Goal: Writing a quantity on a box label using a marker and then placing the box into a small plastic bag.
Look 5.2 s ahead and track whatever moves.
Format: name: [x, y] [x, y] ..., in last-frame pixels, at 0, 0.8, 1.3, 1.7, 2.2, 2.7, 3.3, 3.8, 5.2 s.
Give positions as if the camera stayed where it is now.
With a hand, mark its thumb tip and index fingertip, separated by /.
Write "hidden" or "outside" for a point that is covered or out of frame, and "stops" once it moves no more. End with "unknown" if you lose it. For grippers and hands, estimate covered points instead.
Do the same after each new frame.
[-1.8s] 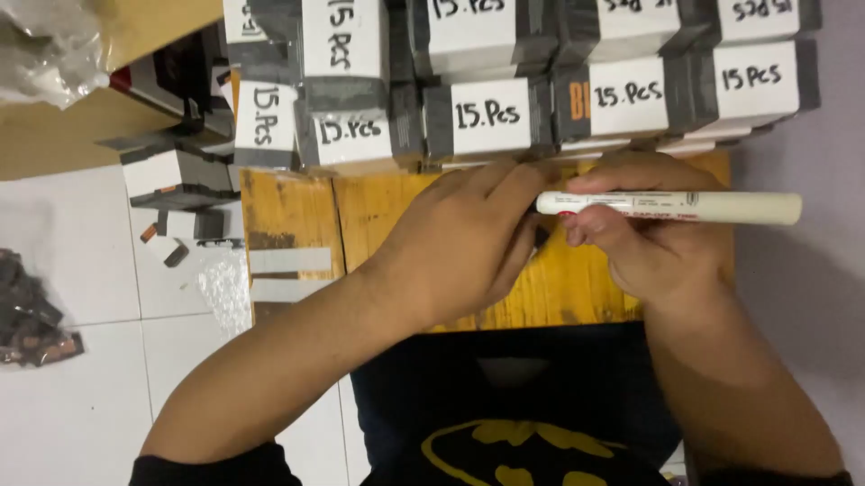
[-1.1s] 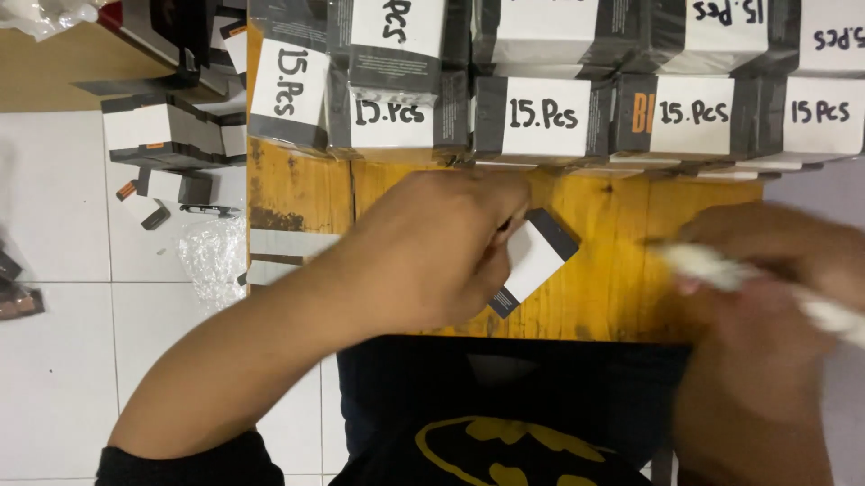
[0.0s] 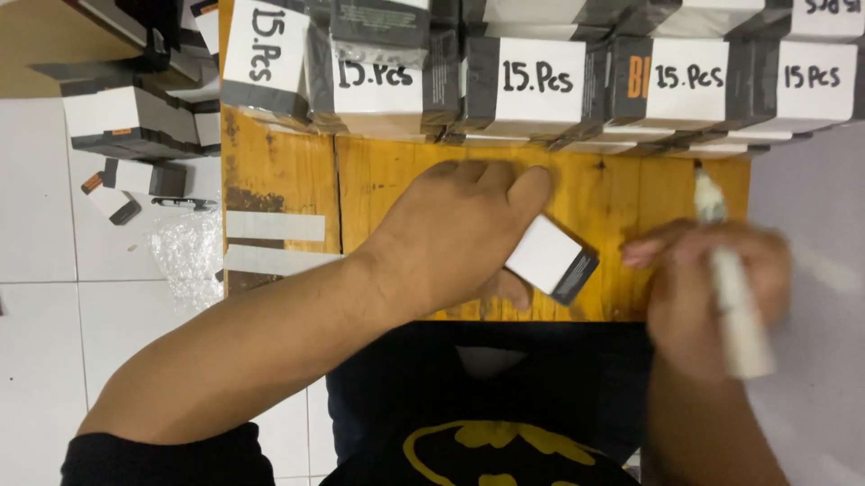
white marker pen: [727, 270] [640, 252] [681, 250] [675, 257] [765, 259] [756, 246] [705, 230] [678, 230] [662, 255]
small black and white box: [547, 257] [561, 252] [568, 253] [569, 260] [570, 269] [551, 272] [543, 258] [546, 240] [546, 234]
black marker cap: hidden hidden [537, 223] [543, 238] [544, 235] [539, 236] [539, 224] [536, 204] [536, 201]
left hand: [521, 307]/[529, 184] [523, 286]/[534, 236] [542, 322]/[537, 238] [545, 318]/[544, 257] [534, 306]/[544, 262] [521, 319]/[529, 256] [513, 313]/[531, 246] [531, 303]/[535, 227] [534, 293]/[538, 222]
right hand: [680, 243]/[692, 242] [580, 292]/[608, 254] [609, 252]/[631, 227] [605, 264]/[634, 237] [770, 260]/[721, 201] [688, 236]/[686, 228] [582, 264]/[574, 246] [570, 252]/[569, 235] [564, 269]/[553, 245]

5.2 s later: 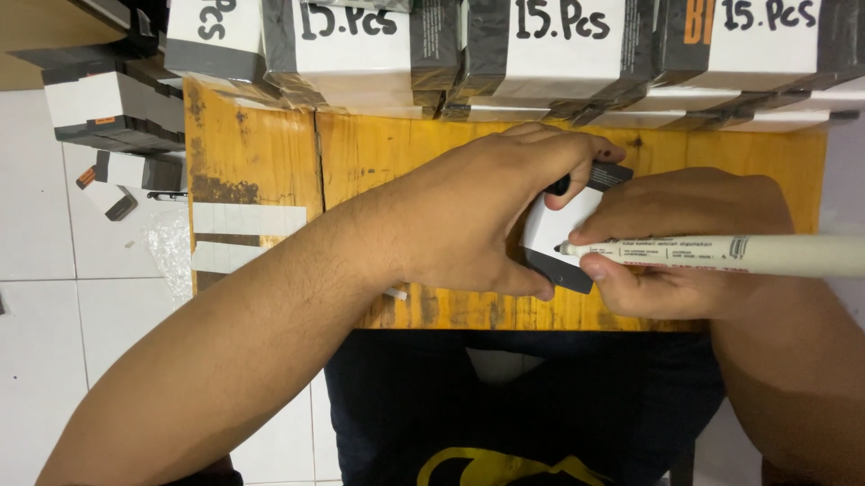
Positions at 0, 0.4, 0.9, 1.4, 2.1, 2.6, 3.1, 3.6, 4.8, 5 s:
white marker pen: [723, 252] [721, 249] [717, 244] [714, 257] [722, 232] [722, 192] [719, 200] [718, 208] stops
left hand: [555, 300]/[562, 212] [549, 300]/[556, 210] [554, 298]/[561, 210] [554, 304]/[611, 156] [548, 301]/[558, 204] [546, 310]/[550, 206] [546, 302]/[564, 200] stops
right hand: [592, 270]/[579, 241] [597, 249]/[608, 260] [591, 249]/[587, 225] [583, 251]/[581, 237] [608, 238]/[604, 219] [618, 221]/[608, 207] [609, 227]/[601, 199] [592, 226]/[590, 205] [611, 219]/[608, 196] [607, 218]/[607, 191]

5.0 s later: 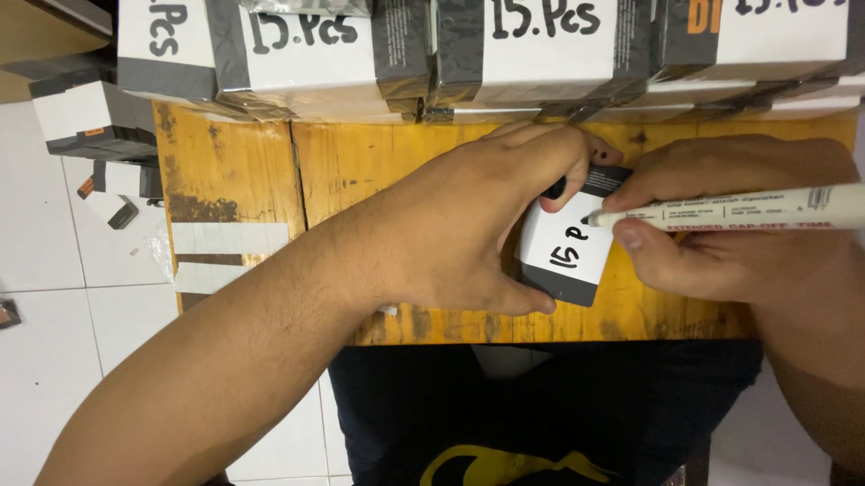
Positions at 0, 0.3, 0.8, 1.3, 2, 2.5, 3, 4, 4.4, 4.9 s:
white marker pen: [737, 212] [736, 213] [738, 202] [740, 204] [787, 295] [734, 311] [728, 318] [682, 207] [716, 56] outside
small black and white box: [570, 235] [569, 235] [570, 235] [573, 235] [588, 231] stops
black marker cap: [553, 188] [553, 186] [555, 187] [558, 188] [547, 220] hidden hidden [506, 190] [551, 11] outside
left hand: [548, 319]/[561, 207] [546, 320]/[559, 207] [547, 318]/[561, 207] [548, 318]/[565, 204] [550, 219]/[552, 225] [563, 245]/[583, 218] [571, 265]/[575, 230] [566, 191]/[532, 168] [566, 193]/[561, 138] [561, 203]/[569, 141]
right hand: [611, 225]/[609, 194] [605, 221]/[604, 198] [618, 210]/[619, 187] [623, 217]/[620, 191] [706, 281]/[683, 241] [625, 292]/[629, 246] [615, 308]/[613, 256] [699, 223]/[753, 203] [762, 64]/[813, 45] outside

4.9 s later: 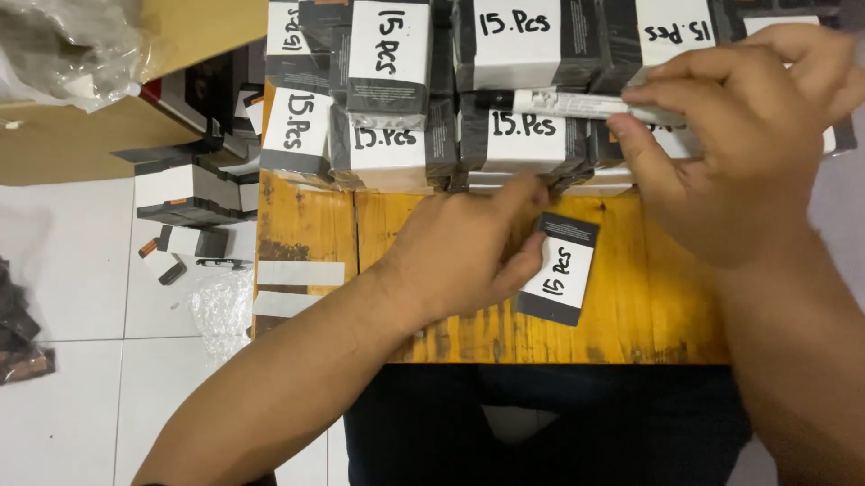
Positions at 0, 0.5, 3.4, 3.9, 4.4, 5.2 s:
white marker pen: [588, 105] [564, 88] stops
small black and white box: [557, 269] [557, 269] [550, 258] [600, 242] [644, 267] [660, 264]
clear plastic bag: hidden hidden [393, 266] [434, 268] [522, 278] [531, 270]
black marker cap: [493, 100] [471, 84] stops
left hand: [536, 239]/[539, 201] [537, 263]/[535, 226] [279, 415]/[293, 399] [427, 372]/[433, 355] [510, 359]/[528, 322] [467, 372]/[504, 343]
right hand: [613, 103]/[636, 88] [664, 210]/[665, 208] [578, 315]/[598, 217] [589, 296]/[690, 159] [625, 321]/[766, 175] [652, 286]/[692, 171]

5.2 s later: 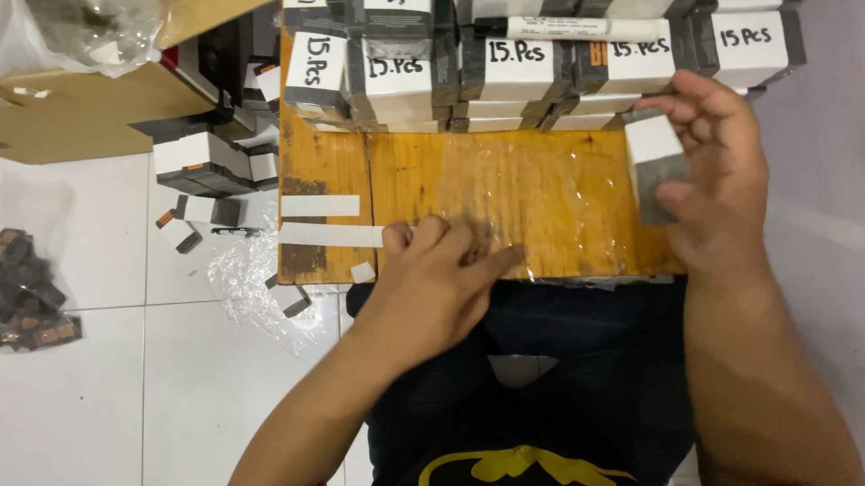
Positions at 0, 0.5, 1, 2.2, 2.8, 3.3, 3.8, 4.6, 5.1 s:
small black and white box: [658, 165] [583, 188] [539, 201] [542, 213] [556, 222] [559, 213] stops
clear plastic bag: [541, 209] [517, 207] [500, 205] [535, 209] [535, 209] [540, 203] [541, 206] [550, 217] [561, 209]
left hand: [490, 282]/[523, 251] [467, 256]/[491, 221] [435, 234]/[458, 197] [460, 199]/[454, 163] [501, 175]/[495, 119] [533, 269]/[535, 218] [519, 257]/[521, 227] [512, 257]/[508, 254] [526, 266]/[548, 257]
right hand: [652, 182]/[684, 80] [561, 247]/[586, 121] [514, 258]/[518, 137] [627, 259]/[611, 235] [583, 263]/[583, 215] [625, 259]/[620, 238] [617, 245]/[623, 238] [623, 193]/[622, 144] [627, 197]/[622, 170]

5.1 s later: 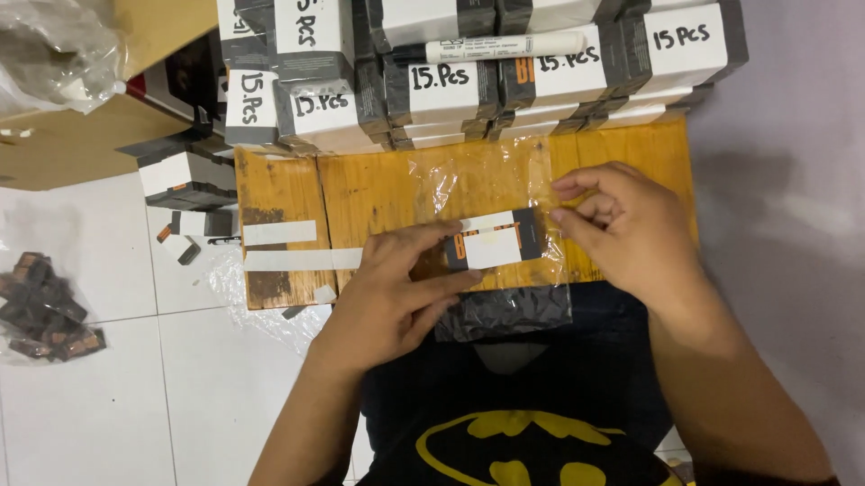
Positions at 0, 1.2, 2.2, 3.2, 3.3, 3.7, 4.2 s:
clear plastic bag: [489, 238] [485, 217] [478, 201] [482, 196] stops
left hand: [459, 294]/[477, 286] [448, 254]/[458, 241] [439, 235]/[451, 236] [451, 225]/[453, 222] [450, 221]/[453, 220] [446, 215]/[448, 209] [444, 214]/[460, 204]
right hand: [563, 214]/[558, 187] [544, 261]/[551, 215] [521, 220]/[525, 214] [535, 214]/[539, 205] [535, 212]/[538, 204] [533, 203]/[539, 192] [540, 203]/[539, 185]

